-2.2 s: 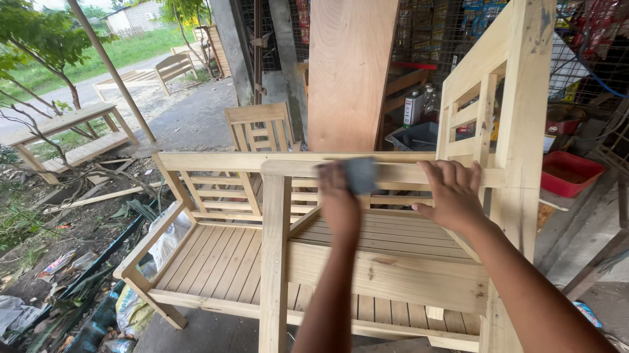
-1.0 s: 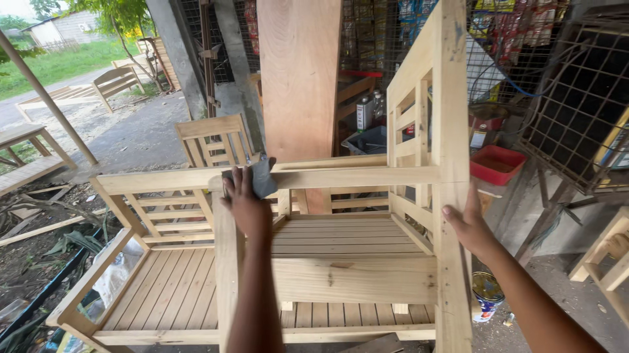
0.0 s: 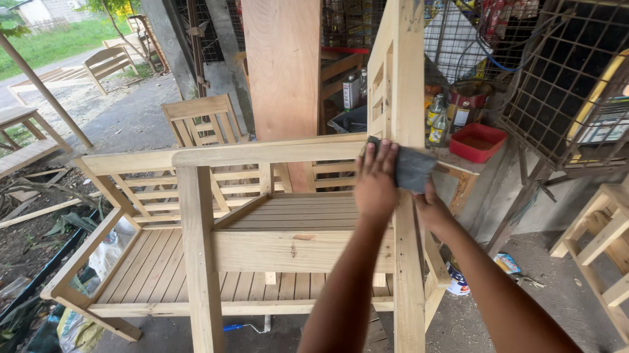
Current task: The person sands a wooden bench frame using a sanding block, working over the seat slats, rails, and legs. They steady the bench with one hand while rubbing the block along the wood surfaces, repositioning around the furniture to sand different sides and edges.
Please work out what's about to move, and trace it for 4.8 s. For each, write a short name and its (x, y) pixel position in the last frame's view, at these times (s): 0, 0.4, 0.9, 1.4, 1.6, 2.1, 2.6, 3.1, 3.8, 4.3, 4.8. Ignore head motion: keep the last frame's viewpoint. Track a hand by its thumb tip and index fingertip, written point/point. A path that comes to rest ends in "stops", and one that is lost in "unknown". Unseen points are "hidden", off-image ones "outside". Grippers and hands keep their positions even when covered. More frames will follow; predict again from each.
dark gray sanding block: (408, 168) (374, 155) (429, 216) (409, 193) (411, 195) (399, 205) (402, 193) (407, 196) (433, 242) (437, 254) (432, 234)
left hand: (385, 172)/(394, 143) (356, 163)/(353, 132) (416, 226)/(408, 188) (410, 204)/(397, 172) (410, 208)/(397, 176) (401, 211)/(398, 186) (405, 194)/(393, 171) (404, 201)/(398, 174) (424, 241)/(427, 206) (425, 244)/(434, 218) (417, 226)/(427, 197)
right hand: (410, 183)/(417, 168) (409, 180)/(416, 161) (420, 237)/(410, 226) (417, 233)/(420, 208) (418, 242)/(423, 216) (421, 243)/(425, 220) (411, 225)/(432, 197) (414, 222)/(440, 189) (429, 264)/(424, 257) (431, 237)/(423, 235) (451, 235)/(444, 217)

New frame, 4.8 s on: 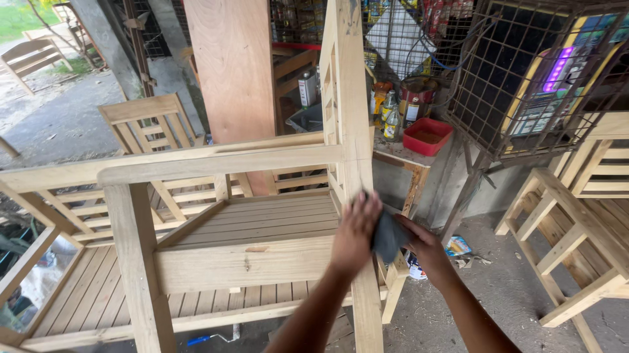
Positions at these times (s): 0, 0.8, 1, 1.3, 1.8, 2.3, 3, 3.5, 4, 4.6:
dark gray sanding block: (384, 234) (384, 285) (378, 243) (374, 262) (302, 249) (343, 270) (305, 256) (253, 258) (214, 261) (255, 253)
left hand: (370, 227)/(378, 199) (372, 280)/(363, 253) (363, 252)/(349, 221) (378, 265)/(349, 237) (313, 254)/(303, 240) (335, 276)/(327, 248) (295, 256)/(300, 242) (248, 261)/(259, 245) (212, 254)/(224, 244) (245, 255)/(260, 248)
right hand: (403, 233)/(397, 216) (401, 233)/(380, 223) (403, 232)/(377, 226) (401, 235)/(382, 223) (366, 243)/(382, 217) (373, 241)/(390, 225) (372, 244)/(392, 230) (372, 242)/(394, 229) (363, 240)/(380, 216) (355, 243)/(362, 208)

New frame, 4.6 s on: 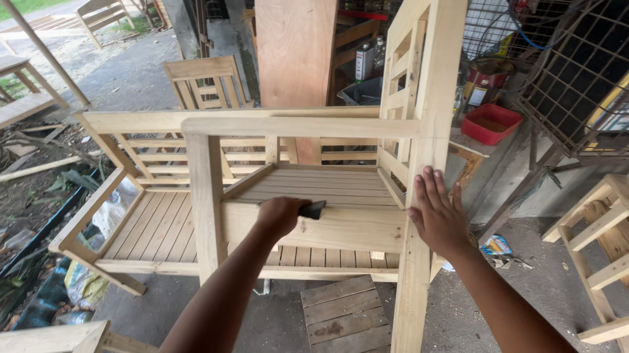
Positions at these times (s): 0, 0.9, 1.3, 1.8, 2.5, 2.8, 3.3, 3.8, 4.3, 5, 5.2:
dark gray sanding block: (307, 209) (374, 211) (367, 211) (347, 208) (331, 208) (314, 205) (351, 210) (290, 219) (285, 221) (303, 219) (243, 214)
left hand: (298, 209)/(311, 205) (382, 213)/(401, 205) (369, 212)/(393, 205) (352, 210)/(372, 207) (339, 209)/(360, 203) (316, 207)/(334, 202) (357, 211)/(378, 202) (314, 206)/(315, 203) (301, 210)/(299, 203) (318, 220)/(318, 196) (251, 200)/(243, 182)
right hand: (409, 210)/(421, 178) (403, 245)/(420, 169) (402, 244)/(421, 169) (402, 242)/(421, 168) (401, 240)/(420, 166) (401, 240)/(419, 165) (400, 239)/(419, 166) stops

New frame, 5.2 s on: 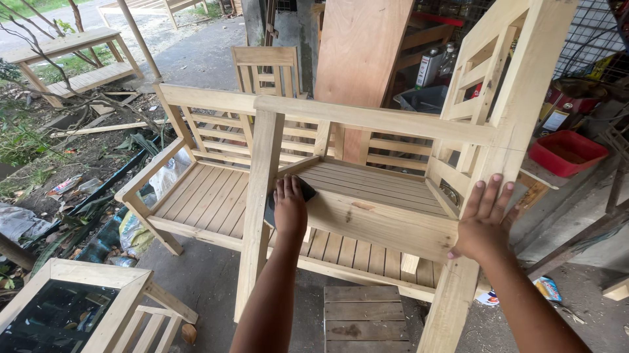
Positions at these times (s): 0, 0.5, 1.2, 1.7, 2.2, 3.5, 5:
dark gray sanding block: (288, 201) (333, 214) (309, 219) (302, 208) (327, 199) (360, 209) (357, 216)
left hand: (298, 189)/(293, 170) (343, 224)/(345, 196) (309, 224)/(307, 197) (305, 211)/(313, 185) (336, 205)/(357, 200) (365, 218)/(394, 204) (365, 230)/(392, 225)
right hand: (448, 252)/(484, 182) (445, 252)/(483, 180) (433, 265)/(467, 198) (436, 264)/(459, 204) (435, 262)/(457, 207) (433, 265)/(457, 210) (433, 263)/(483, 205)

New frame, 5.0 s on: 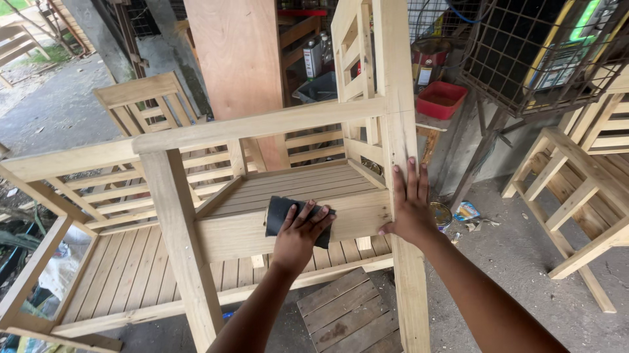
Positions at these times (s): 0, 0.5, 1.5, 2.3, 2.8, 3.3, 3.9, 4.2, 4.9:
dark gray sanding block: (298, 221) (309, 210) (340, 205) (351, 208) (349, 207) (342, 202) (344, 219) (355, 234) (354, 247)
left hand: (311, 230)/(333, 215) (324, 220)/(343, 199) (360, 217)/(372, 196) (375, 218)/(383, 198) (371, 212)/(380, 196) (362, 207)/(370, 191) (361, 230)/(374, 209) (376, 241)/(388, 222) (378, 258)/(383, 249)
right hand: (380, 234)/(399, 167) (381, 237)/(398, 168) (383, 236)/(398, 169) (388, 244)/(396, 170) (394, 245)/(397, 170) stops

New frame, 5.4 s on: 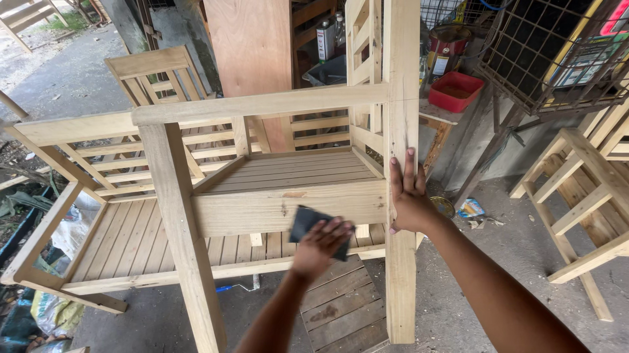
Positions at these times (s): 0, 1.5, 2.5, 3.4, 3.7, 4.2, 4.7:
dark gray sanding block: (320, 232) (324, 216) (256, 232) (353, 220) (241, 228) (266, 216) (298, 216)
left hand: (328, 242)/(352, 231) (338, 229)/(354, 217) (270, 233)/(281, 219) (360, 221)/(375, 208) (253, 218)/(253, 202) (273, 215)/(277, 195) (305, 211)/(310, 192)

